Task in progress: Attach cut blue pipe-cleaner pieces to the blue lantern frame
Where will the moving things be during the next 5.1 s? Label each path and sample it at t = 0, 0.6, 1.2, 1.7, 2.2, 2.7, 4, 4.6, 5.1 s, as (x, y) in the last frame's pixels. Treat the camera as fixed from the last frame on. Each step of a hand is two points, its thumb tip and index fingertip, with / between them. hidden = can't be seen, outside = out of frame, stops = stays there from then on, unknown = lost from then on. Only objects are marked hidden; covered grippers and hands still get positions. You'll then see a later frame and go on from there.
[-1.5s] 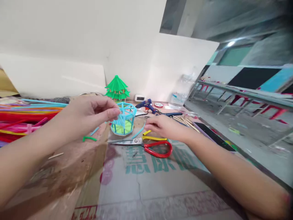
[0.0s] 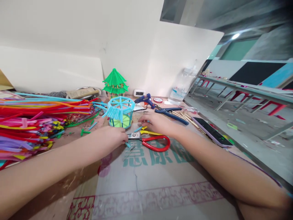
long blue pipe cleaner: (138, 129) (141, 129) (147, 128) (144, 109) (145, 106) (145, 106) (148, 108) stops
short blue pipe-cleaner piece: (128, 145) (131, 122) (134, 123) (131, 124) (129, 117) (129, 117) (129, 117) (128, 117) (132, 127)
left hand: (124, 141)/(122, 146) (130, 127)/(127, 128) (133, 125)/(131, 132) (132, 128)/(129, 130) (131, 124)/(125, 127) (130, 132)/(127, 131) (134, 128)/(131, 136) (133, 127)/(130, 136) (131, 133)/(135, 135)
right hand: (142, 124)/(139, 124) (143, 121)/(139, 120) (148, 121)/(134, 117) (144, 124)/(125, 114) (150, 117)/(138, 110) (128, 123)/(132, 126) (130, 120)/(136, 125) (130, 119)/(136, 126) (132, 118)/(137, 124)

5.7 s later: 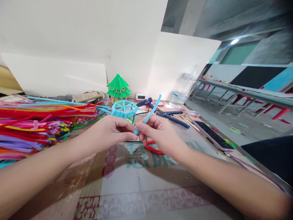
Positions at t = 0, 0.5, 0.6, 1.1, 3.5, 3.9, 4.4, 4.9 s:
red and yellow handled scissors: (144, 142) (144, 142) (144, 142) (143, 139) (143, 118) (143, 122) (145, 124) (143, 126)
long blue pipe cleaner: (151, 114) (154, 112) (151, 112) (140, 97) (115, 68) (132, 86) (134, 90) (129, 92)
short blue pipe-cleaner piece: (136, 131) (135, 120) (135, 120) (127, 110) (107, 86) (118, 102) (119, 106) (119, 106)
left hand: (138, 136)/(137, 140) (139, 132)/(133, 140) (137, 131)/(130, 138) (129, 118)/(122, 127) (110, 92)/(112, 100) (118, 106)/(113, 115) (121, 111)/(111, 120) (119, 113)/(108, 120)
right hand: (134, 124)/(140, 131) (135, 124)/(138, 130) (137, 125)/(138, 127) (156, 143)/(142, 136) (145, 125)/(135, 123) (148, 133)/(134, 125) (146, 135)/(134, 127) (142, 135)/(133, 130)

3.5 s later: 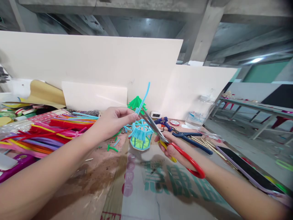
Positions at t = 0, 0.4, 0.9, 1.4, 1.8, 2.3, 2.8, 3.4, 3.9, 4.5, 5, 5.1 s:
red and yellow handled scissors: (164, 140) (166, 144) (167, 146) (166, 147) (165, 144) (150, 164) stops
long blue pipe cleaner: (144, 99) (156, 112) (158, 116) (154, 117) hidden hidden hidden (161, 109) (166, 122) (161, 144) stops
short blue pipe-cleaner piece: (137, 111) (144, 124) (145, 128) (145, 128) (139, 128) (136, 116) (150, 152) (151, 151) (152, 150) (154, 150) (151, 145) (148, 142)
left hand: (139, 116)/(138, 122) (145, 128)/(138, 135) (146, 133)/(137, 138) (145, 133)/(135, 138) (140, 130)/(132, 136) (136, 121)/(133, 126) (153, 157)/(147, 166) (150, 154)/(147, 159) (143, 143)/(140, 146) (155, 154)/(154, 158) (151, 149)/(150, 153) (149, 147)/(147, 152)
right hand: (168, 147)/(156, 143) (173, 155)/(156, 145) (171, 158)/(156, 148) (168, 157)/(155, 150) (163, 148)/(157, 147) (161, 170)/(149, 159) (148, 123)/(154, 127) (162, 117)/(160, 113) (162, 115)/(157, 123) (165, 132)/(147, 136) (161, 136)/(148, 138) (164, 134)/(150, 137)

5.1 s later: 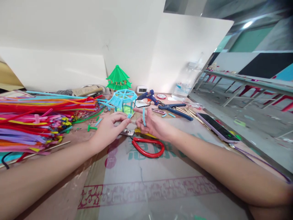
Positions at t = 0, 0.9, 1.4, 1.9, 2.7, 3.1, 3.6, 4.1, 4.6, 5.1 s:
long blue pipe cleaner: (144, 117) (139, 122) (168, 101) (145, 114) (145, 116) (141, 115) (141, 118) (141, 118) (142, 117) (138, 113)
short blue pipe-cleaner piece: (130, 116) (139, 129) (124, 111) (131, 118) (134, 121) (133, 122) (135, 128) (134, 128) (135, 128) (133, 121)
left hand: (131, 120)/(130, 125) (138, 132)/(138, 134) (126, 115)/(126, 122) (132, 122)/(132, 126) (134, 124)/(133, 129) (135, 125)/(133, 130) (134, 126)/(135, 132) (137, 132)/(134, 131) (138, 133)/(135, 133) (134, 125)/(132, 130)
right hand: (146, 105)/(132, 111) (141, 110)/(126, 112) (156, 100)/(155, 106) (141, 114)/(138, 119) (139, 119)/(134, 116) (135, 121)/(134, 121) (134, 123)/(138, 126) (134, 122)/(138, 126) (134, 123)/(138, 127) (134, 123)/(134, 126)

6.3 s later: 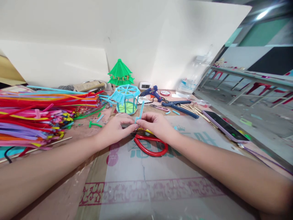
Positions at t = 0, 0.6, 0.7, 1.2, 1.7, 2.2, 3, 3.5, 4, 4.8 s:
short blue pipe-cleaner piece: (136, 120) (136, 121) (136, 121) (136, 118) (135, 117) (137, 120) (138, 122) (137, 125) (137, 126) (135, 119)
left hand: (138, 126)/(134, 132) (138, 125)/(135, 131) (138, 126)/(134, 132) (138, 122)/(135, 129) (135, 120)/(133, 122) (137, 122)/(136, 125) (138, 125)/(136, 131) (136, 124)/(134, 132) (139, 130)/(137, 131) (136, 123)/(133, 129)
right hand: (136, 122)/(139, 125) (136, 122)/(138, 124) (136, 121)/(139, 124) (136, 120)/(140, 123) (138, 116)/(140, 121) (137, 119)/(139, 123) (137, 119)/(140, 122) (137, 119)/(140, 122) (137, 119)/(141, 123) (146, 135)/(144, 127)

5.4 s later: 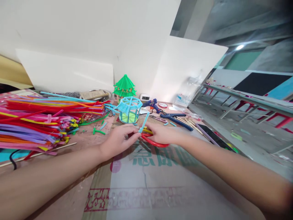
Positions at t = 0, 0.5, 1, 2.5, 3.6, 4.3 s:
red and yellow handled scissors: (141, 133) (142, 128) (144, 124) (161, 135) (163, 135) (153, 138)
long blue pipe cleaner: (145, 122) (144, 123) (139, 120) (143, 122) (140, 121) hidden
short blue pipe-cleaner piece: (140, 130) (139, 130) (135, 127) (139, 131) (139, 131) (136, 124)
left hand: (140, 134)/(138, 140) (137, 134)/(136, 138) (135, 131)/(132, 137) (138, 134)/(138, 138) (139, 135)/(136, 140) (136, 127)/(134, 133)
right hand: (144, 140)/(138, 130) (143, 138)/(140, 128) (144, 133)/(143, 125) (165, 145)/(160, 137) (163, 144)/(160, 140) (159, 144)/(149, 135)

